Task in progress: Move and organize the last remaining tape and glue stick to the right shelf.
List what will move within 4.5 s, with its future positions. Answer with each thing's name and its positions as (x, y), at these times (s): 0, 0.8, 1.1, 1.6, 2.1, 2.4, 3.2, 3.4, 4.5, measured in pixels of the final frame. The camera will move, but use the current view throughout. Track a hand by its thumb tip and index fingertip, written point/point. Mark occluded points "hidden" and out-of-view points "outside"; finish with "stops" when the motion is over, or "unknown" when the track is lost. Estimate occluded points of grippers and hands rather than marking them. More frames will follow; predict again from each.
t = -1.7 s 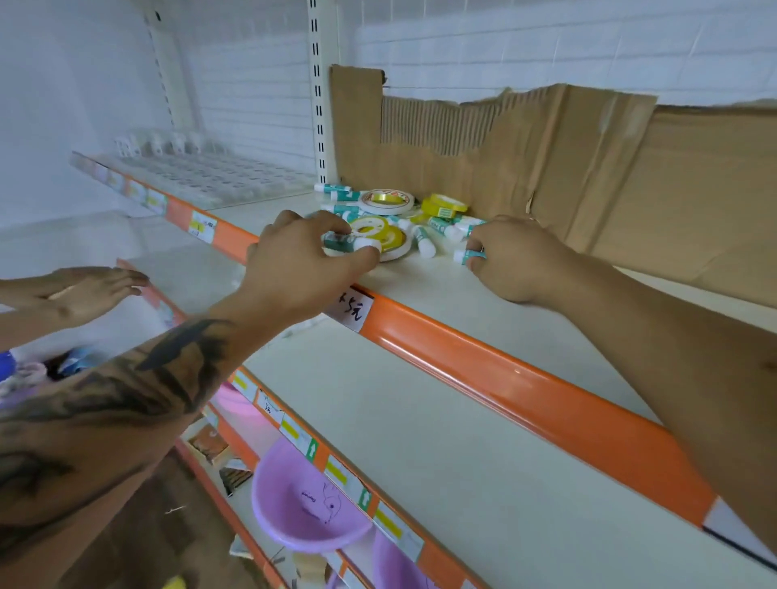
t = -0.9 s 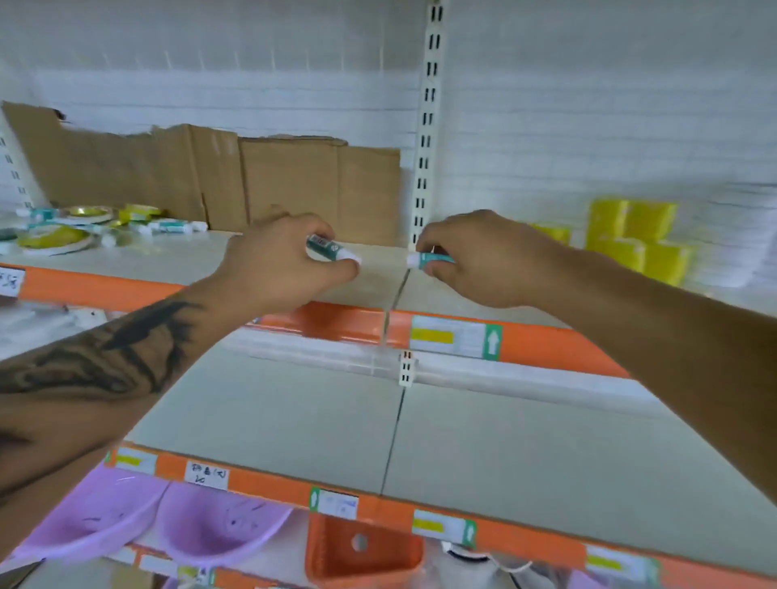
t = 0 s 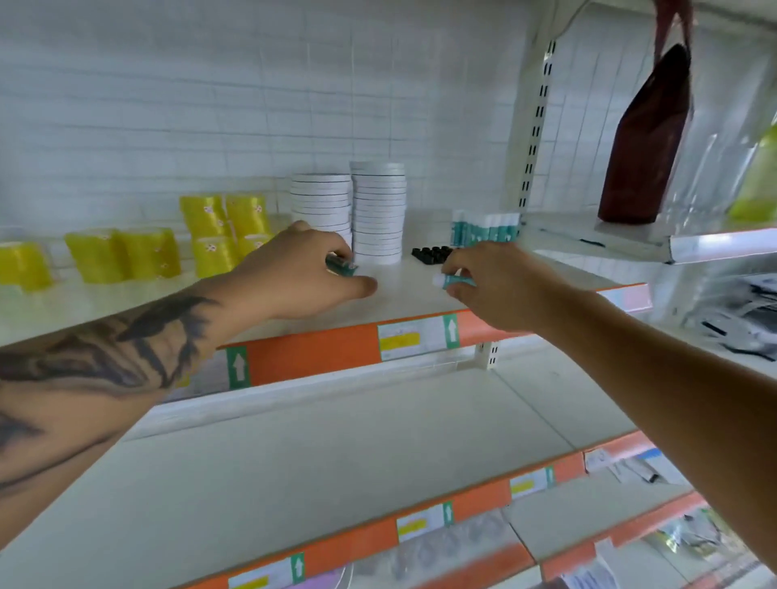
green and white glue stick: (340, 265) (451, 227) (476, 198) (462, 219) (461, 230) (462, 226) hidden hidden hidden
green and white glue stick: (455, 281) (460, 269) (460, 269) (460, 269) (460, 269) (458, 266) (444, 207) (453, 218) (466, 233)
left hand: (378, 285)/(354, 271) (471, 221)/(446, 231) (484, 175)/(471, 208) (483, 264)/(463, 239) (482, 269)/(462, 240) (473, 261)/(459, 252) (458, 198)/(457, 203) (466, 216)/(460, 221) (480, 271)/(453, 236)
right hand: (444, 284)/(443, 279) (452, 255)/(450, 220) (476, 182)/(480, 163) (456, 198)/(460, 192) (460, 211)/(460, 210) (457, 215)/(456, 203) (455, 180)/(460, 188) (454, 195)/(459, 195) (462, 215)/(467, 209)

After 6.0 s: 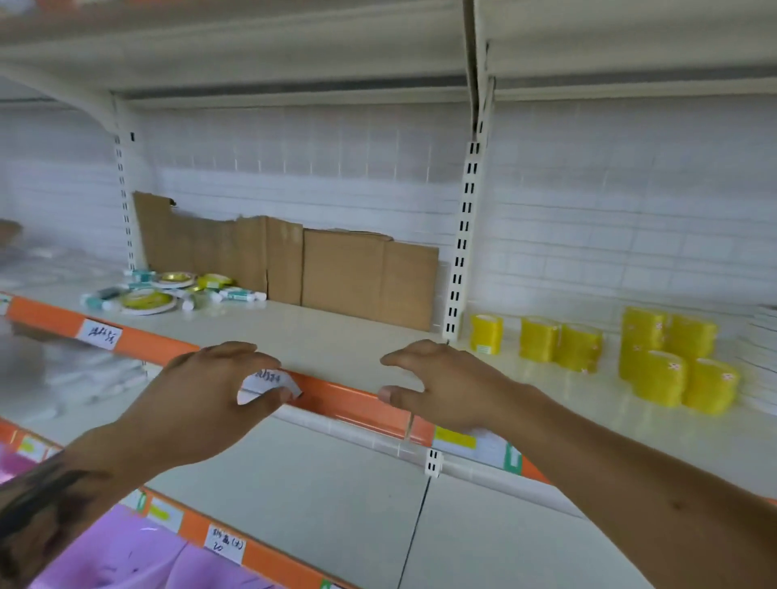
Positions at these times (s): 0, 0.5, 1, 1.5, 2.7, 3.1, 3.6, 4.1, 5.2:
green and white glue stick: hidden hidden hidden (206, 304) (670, 499) outside outside (763, 458) outside
yellow clear tape roll: (141, 296) (141, 296) (127, 289) (126, 286) (459, 396) (725, 475) (739, 426) (717, 422) (580, 311)
left hand: (289, 388)/(281, 373) (185, 330)/(182, 315) (150, 298)/(147, 289) (136, 296)/(154, 279) (467, 440)/(496, 383) (772, 539)/(742, 473) outside/(765, 414) (749, 459)/(750, 391) (531, 399)/(529, 370)
right hand: (380, 390)/(381, 356) (257, 326)/(266, 306) (186, 309)/(201, 295) (189, 305)/(185, 300) (663, 524)/(638, 500) outside outside outside (578, 316)/(589, 314)

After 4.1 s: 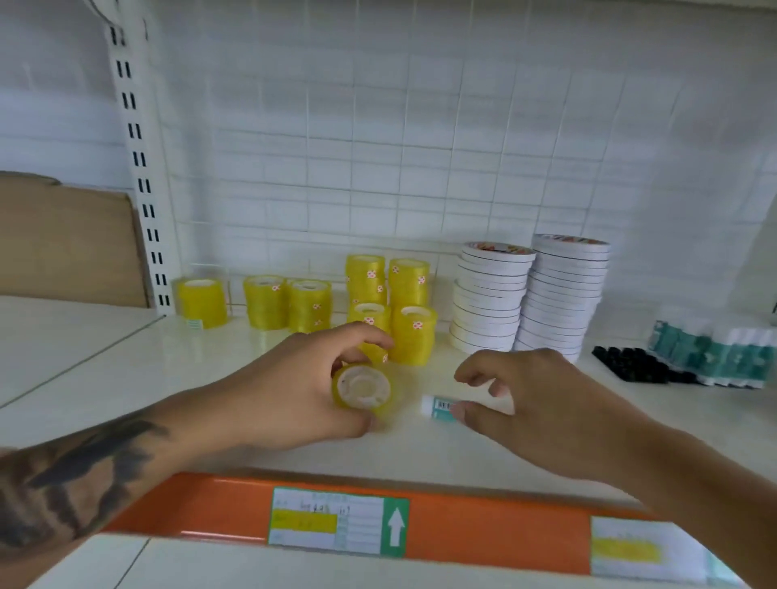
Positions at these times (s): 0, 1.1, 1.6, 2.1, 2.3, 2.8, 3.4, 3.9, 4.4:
green and white glue stick: (441, 408) (500, 417) (500, 417) (500, 417) (500, 417) (517, 400) (537, 378) (727, 329) (723, 355)
yellow clear tape roll: (363, 387) (281, 264) (311, 272) (308, 282) (298, 281) (311, 283) stops
left hand: (377, 429)/(397, 345) (153, 395)/(209, 348) (155, 392)/(206, 345) (158, 395)/(211, 347) (147, 391)/(208, 347) (288, 425)/(322, 366) (545, 402)/(552, 392) (752, 354)/(697, 331) (725, 421)/(663, 368)
right hand: (450, 406)/(450, 377) (266, 271)/(288, 267) (294, 278)/(311, 275) (290, 283)/(309, 280) (273, 291)/(295, 275) (367, 383)/(385, 352) (631, 400)/(613, 366) (747, 295)/(752, 288) (716, 327)/(709, 320)

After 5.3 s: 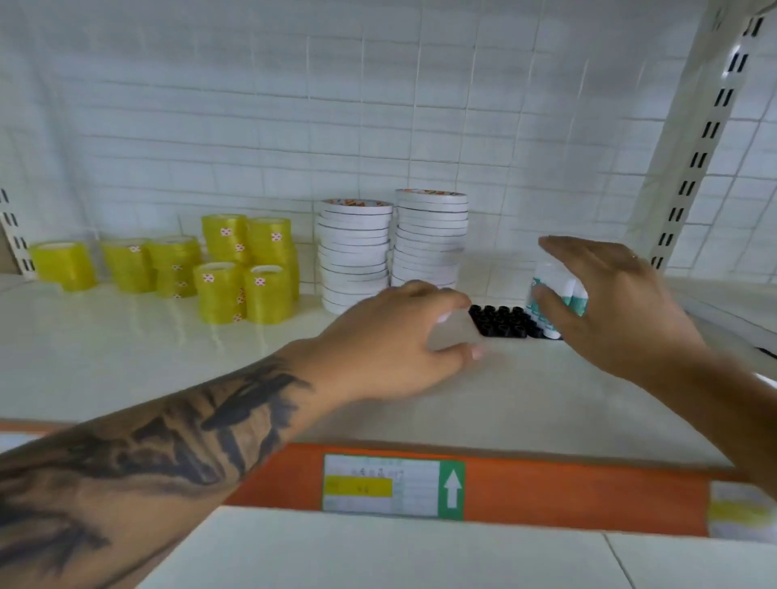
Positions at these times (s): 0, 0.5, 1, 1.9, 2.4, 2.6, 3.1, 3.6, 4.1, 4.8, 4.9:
left hand: (483, 349)/(472, 299) outside outside outside outside outside outside outside outside outside outside
right hand: (540, 294)/(545, 247) outside outside outside outside outside outside outside outside outside outside

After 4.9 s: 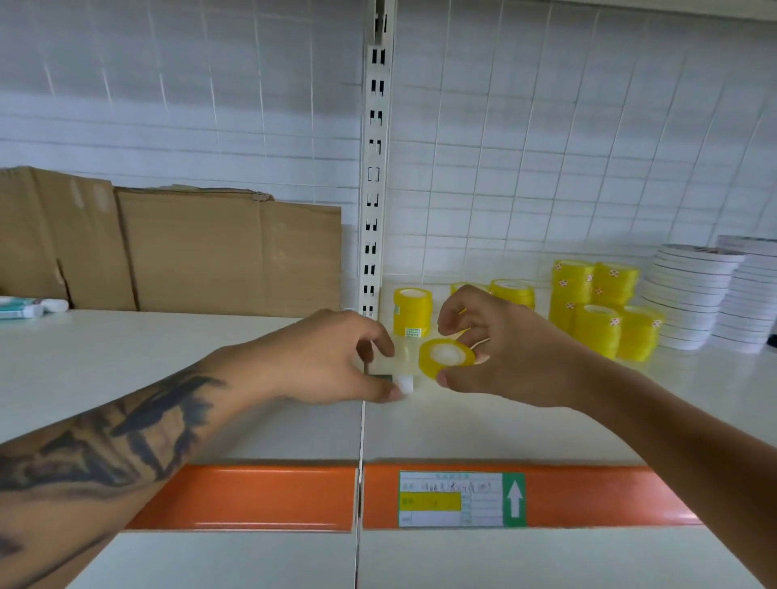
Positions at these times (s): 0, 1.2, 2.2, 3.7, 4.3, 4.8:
green and white glue stick: (398, 384) (373, 384) (366, 389) outside outside outside
yellow clear tape roll: (446, 357) (411, 287) stops
left hand: (407, 395)/(395, 359) (422, 294)/(405, 266) (387, 401)/(387, 392) outside outside outside
right hand: (433, 382)/(440, 329) (458, 396)/(458, 353) (456, 396)/(454, 357) outside outside outside

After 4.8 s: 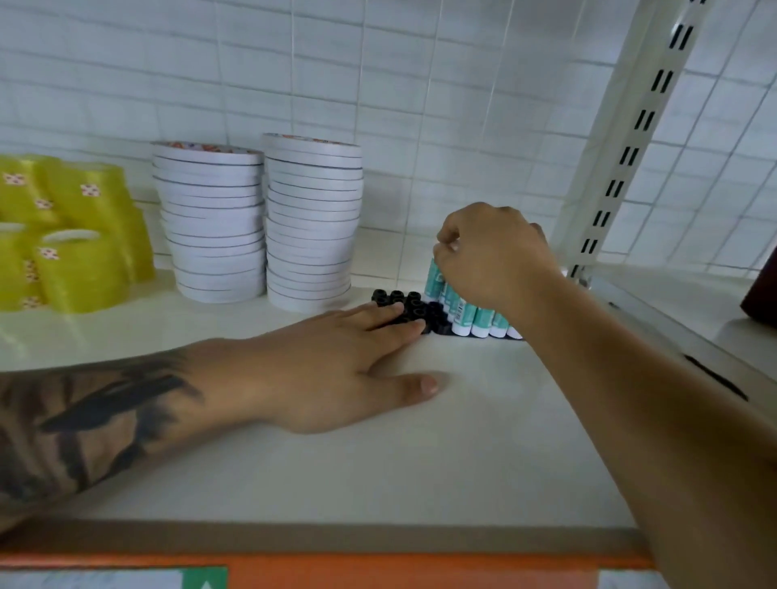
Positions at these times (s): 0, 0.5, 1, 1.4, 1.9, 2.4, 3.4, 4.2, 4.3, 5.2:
left hand: (436, 383)/(429, 308) (425, 379)/(420, 313) (69, 377)/(139, 308) unknown
right hand: (448, 241)/(445, 247) (418, 251)/(428, 220) (167, 285)/(202, 216) outside unknown

